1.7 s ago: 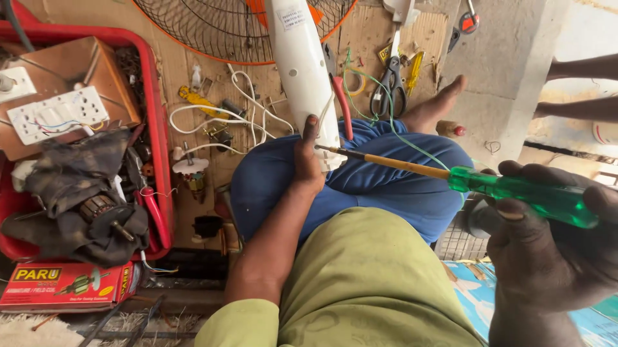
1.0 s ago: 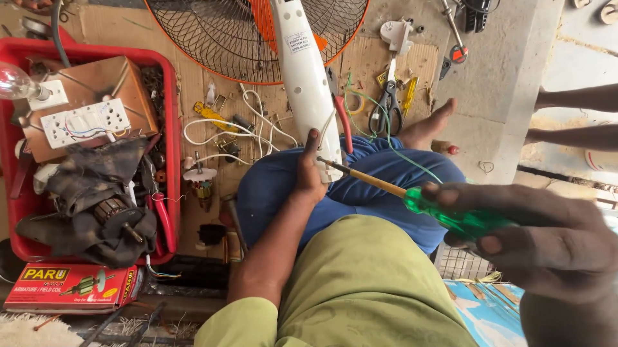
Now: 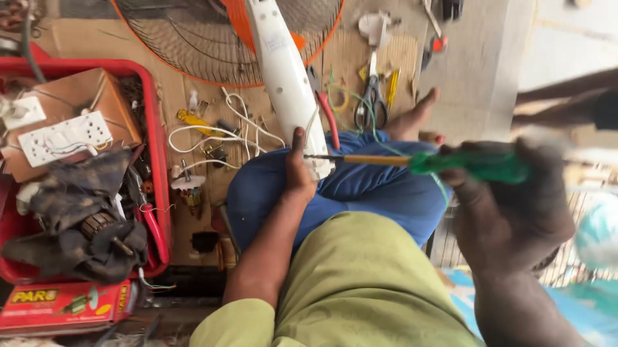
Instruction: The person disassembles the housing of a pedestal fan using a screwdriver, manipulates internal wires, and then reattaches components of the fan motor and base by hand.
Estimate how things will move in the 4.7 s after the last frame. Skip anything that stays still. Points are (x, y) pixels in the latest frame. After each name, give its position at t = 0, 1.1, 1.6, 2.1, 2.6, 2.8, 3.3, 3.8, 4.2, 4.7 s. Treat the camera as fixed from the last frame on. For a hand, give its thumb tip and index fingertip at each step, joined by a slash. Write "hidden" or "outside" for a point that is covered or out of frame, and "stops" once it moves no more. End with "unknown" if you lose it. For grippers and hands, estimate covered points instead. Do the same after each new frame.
orange and black fan with white neck: (273, 48) (271, 15) (272, 18) (272, 24) (266, 12) (266, 12) (266, 12) (266, 12) (244, 21) (256, 15)
green-handled screwdriver: (420, 163) (373, 212) (368, 189) stops
white knob bolt: hidden hidden hidden hidden hidden (372, 89) (361, 83) (268, 119) (218, 55) (230, 44)
left hand: (296, 127)/(318, 125) (323, 150)/(323, 145) (320, 157)/(319, 158) (319, 154)/(321, 158) (295, 177)/(287, 173) (293, 181)/(290, 177) (306, 147)/(303, 143) (269, 117)/(276, 112) (217, 57)/(215, 48) (230, 46)/(228, 38)
right hand: (461, 175)/(512, 151) (379, 198)/(363, 176) (370, 89)/(372, 84) (366, 86)/(370, 76) (365, 102)/(370, 92) (370, 100)/(375, 92) (374, 76)/(372, 76) (368, 120)/(376, 92) (262, 103)/(276, 63) (286, 89)/(280, 53)

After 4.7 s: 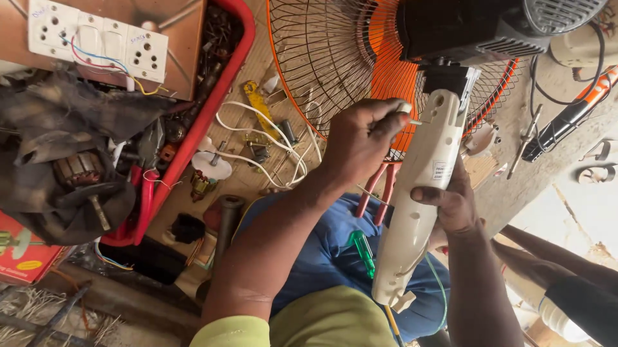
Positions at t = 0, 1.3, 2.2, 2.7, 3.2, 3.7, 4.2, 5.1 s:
orange and black fan with white neck: (446, 101) (446, 110) (448, 109) (449, 107) (443, 106) (443, 103) (441, 94) (453, 88)
white knob bolt: (406, 114) (419, 112) (419, 114) (422, 113) (419, 115) (417, 115) (415, 108) (409, 101)
left hand: (406, 119)/(406, 103) (414, 124)/(429, 92) (408, 116)/(426, 95) (405, 107)/(427, 94) (402, 111)/(420, 95) (418, 102)/(414, 103) (404, 117)/(420, 84) (406, 97)/(392, 103)
right hand: (418, 196)/(425, 142) (412, 197)/(421, 144) (412, 197)/(422, 142) (411, 197)/(423, 143) (451, 134)/(422, 132) (451, 120)/(423, 125) (446, 124)/(422, 128) (417, 164)/(423, 126)

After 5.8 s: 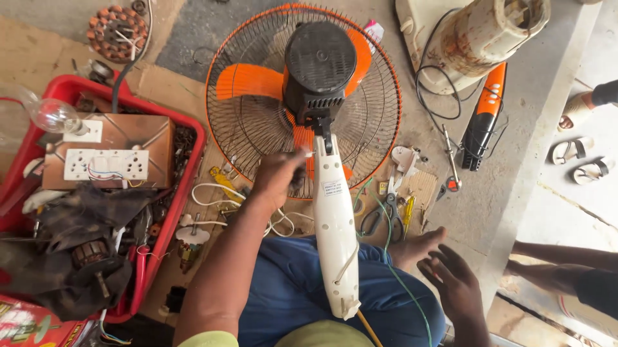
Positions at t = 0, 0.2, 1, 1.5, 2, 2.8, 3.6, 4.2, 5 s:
orange and black fan with white neck: (323, 133) (323, 133) (323, 133) (323, 133) (323, 133) (322, 133) (341, 128) (316, 132) (316, 127)
white knob bolt: (307, 154) (303, 152) (302, 144) (304, 146) (299, 147) (302, 145) (316, 139) (299, 147) (304, 150)
left hand: (302, 153)/(302, 160) (308, 161)/(307, 154) (301, 133)/(303, 145) (304, 143)/(304, 148) (304, 149)/(302, 155) (304, 154)/(305, 138) (317, 121)/(316, 138) (304, 141)/(302, 145) (308, 134)/(307, 148)
right hand: (437, 262)/(438, 248) (444, 270)/(442, 258) (422, 280)/(427, 260) (427, 279)/(428, 262) (392, 268)/(387, 252) (338, 269)/(331, 258) (335, 287)/(347, 252) (350, 280)/(359, 243) (352, 277)/(362, 241)

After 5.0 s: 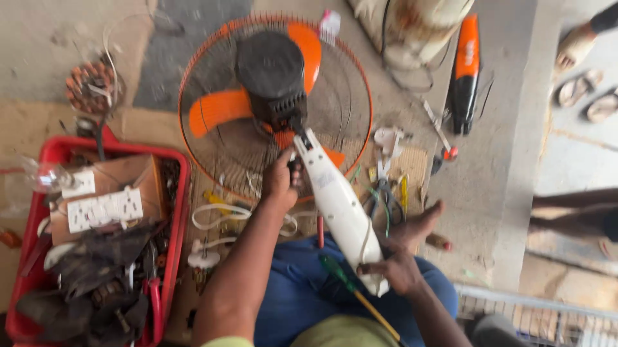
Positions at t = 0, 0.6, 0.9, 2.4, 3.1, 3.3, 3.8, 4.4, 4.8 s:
orange and black fan with white neck: (299, 133) (304, 129) (305, 124) (289, 134) (289, 134) (290, 127) (283, 120) (269, 48) (290, 37)
white knob bolt: (293, 157) hidden hidden (180, 129) stops
white power cord with plug: (232, 214) (232, 214) (232, 214) (226, 252) (230, 194) (246, 201) (264, 185) (250, 177) (229, 197)
left hand: (292, 141)/(295, 155) (288, 132)/(303, 151) (288, 134)/(301, 150) (205, 297)/(197, 255) (173, 292)/(176, 281) (276, 265)/(278, 257) (368, 255)/(340, 226) (275, 219)/(267, 210) (220, 273)/(199, 266)
right hand: (362, 270)/(368, 234) (361, 268)/(364, 230) (363, 264)/(366, 228) (387, 247)/(374, 231) (337, 161)/(333, 147) (306, 134)/(307, 116) (303, 121)/(301, 121) (332, 67)/(319, 25) (321, 98)/(320, 45)

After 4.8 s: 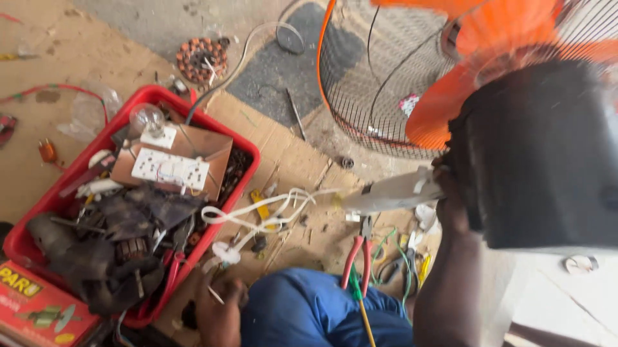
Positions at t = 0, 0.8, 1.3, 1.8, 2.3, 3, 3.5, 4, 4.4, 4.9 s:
orange and black fan with white neck: (473, 130) (449, 142) (418, 147) (388, 134) (381, 134) (430, 142) (405, 128) (413, 119) (482, 124) (539, 154)
white power cord with plug: (266, 210) (273, 218) (268, 186) (266, 175) (260, 175) (274, 168) stops
left hand: (239, 283)/(216, 266) outside/(213, 345) (108, 201)/(104, 191) (127, 165)/(122, 161) (128, 170)/(125, 163) (354, 208)/(347, 170) (361, 199)/(347, 166) (362, 199)/(341, 161) (331, 242)/(318, 223) (315, 285)/(303, 264)
right hand: (435, 176)/(457, 136) (418, 163)/(435, 133) (421, 178)/(432, 151) (415, 175)/(425, 144) (402, 169)/(408, 145) (426, 185)/(440, 146) (406, 177)/(416, 147) (404, 171)/(418, 135) (404, 177)/(422, 138) (427, 207)/(438, 163)

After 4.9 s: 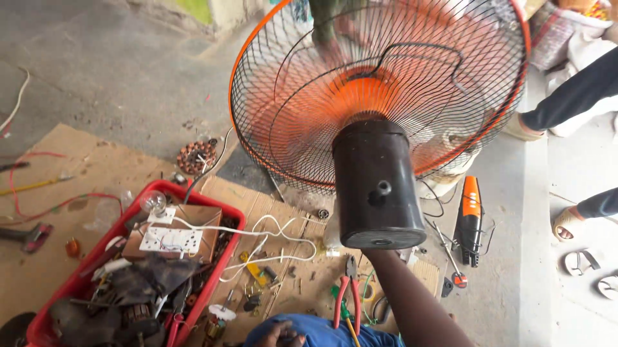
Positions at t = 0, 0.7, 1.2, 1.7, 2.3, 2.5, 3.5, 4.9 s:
orange and black fan with white neck: (372, 145) (382, 146) (380, 150) (379, 150) (383, 149) (386, 152) (370, 157) (374, 157)
left hand: (305, 333)/(294, 317) (306, 327)/(293, 315) (306, 327)/(296, 318) (305, 320)/(297, 313) (325, 228)/(328, 216) (323, 236)/(324, 221) (351, 241)/(340, 216) (352, 238)/(338, 215)
right hand: (346, 204)/(347, 177) (353, 210)/(351, 183) (351, 211)/(349, 185) (353, 211)/(349, 187) (358, 212)/(353, 190) (362, 214)/(355, 192) (371, 212)/(359, 195) (378, 212)/(365, 196)

